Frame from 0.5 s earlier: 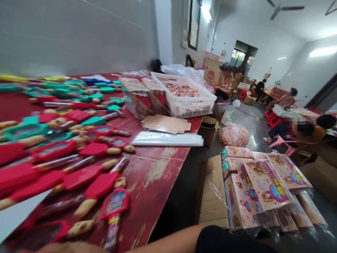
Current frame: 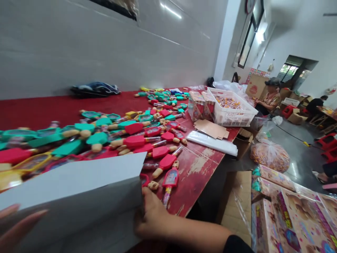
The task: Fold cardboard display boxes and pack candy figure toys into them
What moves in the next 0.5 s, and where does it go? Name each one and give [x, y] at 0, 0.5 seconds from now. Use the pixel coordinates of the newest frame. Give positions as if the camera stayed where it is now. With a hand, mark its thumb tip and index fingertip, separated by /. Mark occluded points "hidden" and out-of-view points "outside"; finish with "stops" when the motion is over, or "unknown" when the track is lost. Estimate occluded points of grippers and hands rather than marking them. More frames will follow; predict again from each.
printed cardboard display box: [76, 207] outside
right hand: [133, 219]/[132, 192] [128, 193]/[130, 203]

